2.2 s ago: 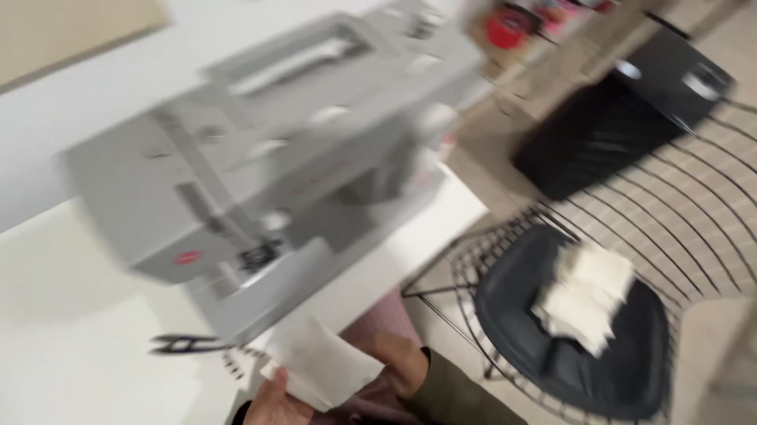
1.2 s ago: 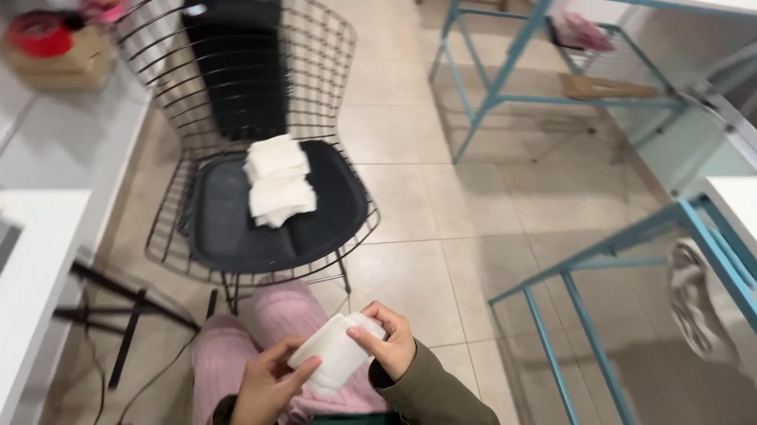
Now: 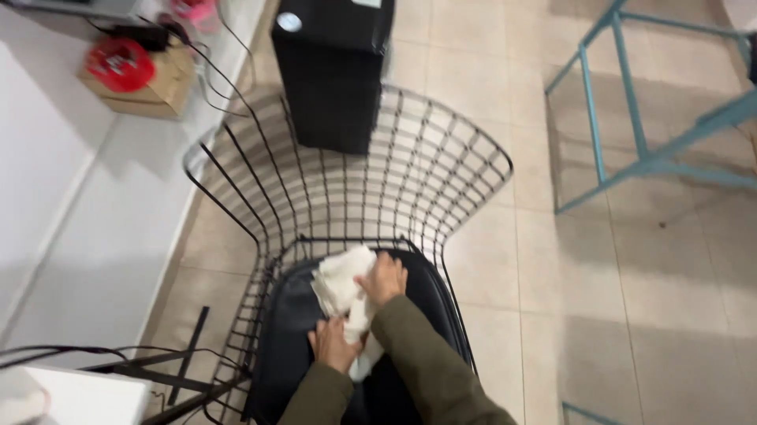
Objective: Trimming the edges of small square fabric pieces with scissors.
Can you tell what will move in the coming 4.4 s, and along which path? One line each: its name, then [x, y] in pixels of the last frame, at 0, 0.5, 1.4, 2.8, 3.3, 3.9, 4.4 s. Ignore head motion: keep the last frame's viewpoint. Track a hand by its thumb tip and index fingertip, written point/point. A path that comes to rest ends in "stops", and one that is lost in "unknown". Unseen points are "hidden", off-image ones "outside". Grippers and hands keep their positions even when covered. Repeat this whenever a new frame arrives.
stack of cream fabric squares: [361, 340] [373, 359] [558, 244] outside outside outside outside
stack of cream fabric squares: [344, 277] [419, 280] [614, 276] outside outside outside outside
left hand: [367, 337]/[349, 325] [371, 361]/[354, 346] [549, 246]/[547, 233] outside outside outside outside
right hand: [357, 279]/[378, 261] [432, 283]/[436, 276] [618, 287]/[589, 278] outside outside outside outside

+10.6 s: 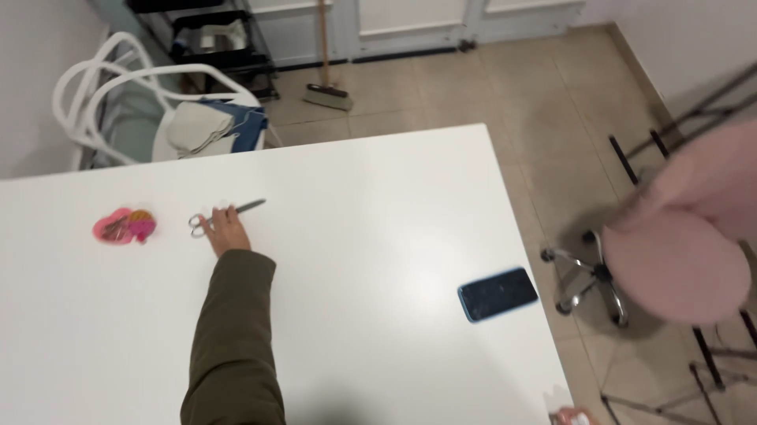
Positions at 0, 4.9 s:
metal scissors: [227, 215] outside
left hand: [230, 217]/[228, 204] outside
right hand: [568, 405]/[565, 405] outside

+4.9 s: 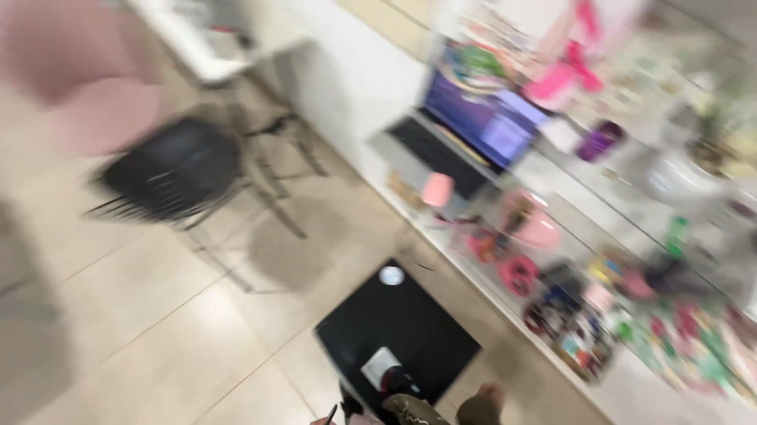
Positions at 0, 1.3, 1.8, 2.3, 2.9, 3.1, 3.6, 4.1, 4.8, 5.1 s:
metal scissors: [330, 416] outside outside outside outside outside outside outside outside outside
right hand: [488, 372]/[488, 366] outside outside outside outside outside outside outside outside outside

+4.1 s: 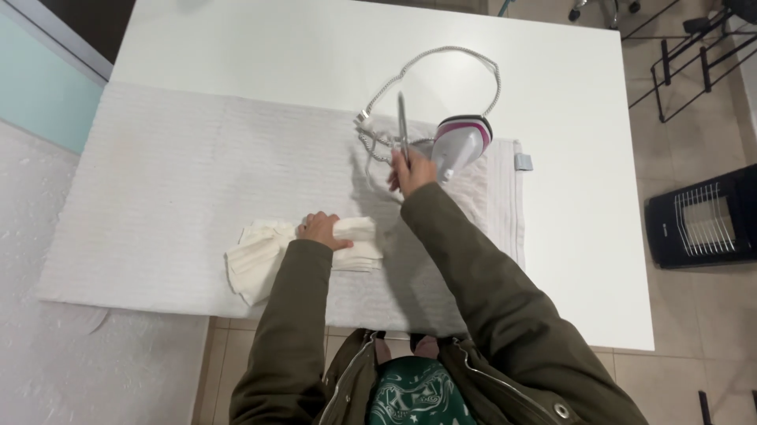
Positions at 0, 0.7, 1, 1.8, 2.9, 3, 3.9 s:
stack of cream fabric squares: [352, 243] [483, 270] [497, 272] [524, 275] stops
metal scissors: [405, 144] [574, 245] [593, 284] [540, 258] [632, 316] [629, 322] [640, 325]
small cream fabric square: hidden hidden hidden [515, 271] [580, 272] [578, 273] [587, 274]
left hand: [352, 245]/[339, 218] [465, 264]/[463, 247] [461, 268]/[466, 262] [525, 298]/[531, 287] [563, 259]/[573, 244] [560, 258]/[569, 245] [567, 260]/[582, 259]
right hand: [390, 155]/[392, 170] [563, 247]/[543, 245] [586, 291]/[567, 293] [520, 266]/[526, 279] [652, 358]/[619, 319] [643, 364]/[616, 330] [642, 366]/[641, 348]

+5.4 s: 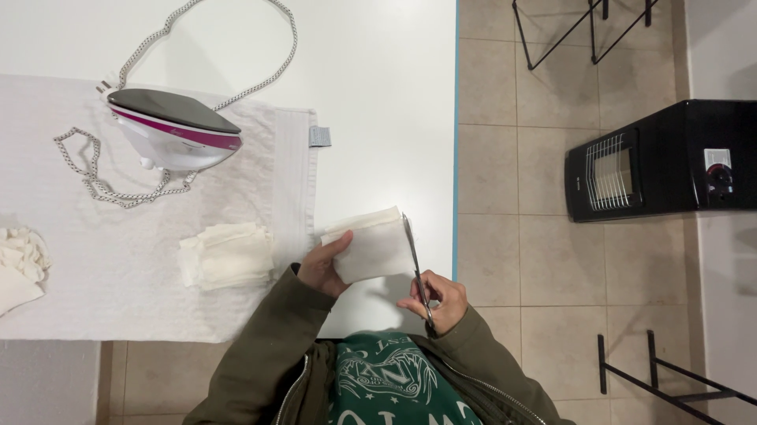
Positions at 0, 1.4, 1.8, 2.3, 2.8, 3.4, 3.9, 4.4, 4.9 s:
metal scissors: [418, 275] [411, 283] [432, 290] [427, 281] [428, 278] [428, 276] [425, 263] [417, 228] [405, 169]
small cream fabric square: [369, 246] [373, 226] [368, 235] [366, 239] [368, 237] [377, 246] [380, 239] [364, 258] [371, 265]
left hand: [348, 232]/[374, 226] [348, 217]/[371, 209] [339, 224]/[369, 211] [338, 229]/[376, 215] [337, 234]/[376, 213] [353, 238]/[379, 222] [357, 232]/[380, 220] [357, 257]/[362, 248] [285, 249]/[283, 238]
right hand: [399, 304]/[416, 296] [388, 311]/[396, 283] [422, 335]/[418, 299] [411, 321]/[418, 294] [412, 312]/[426, 299] [409, 317]/[420, 295] [405, 296]/[419, 287] [407, 243]/[403, 235] [402, 188]/[394, 175]

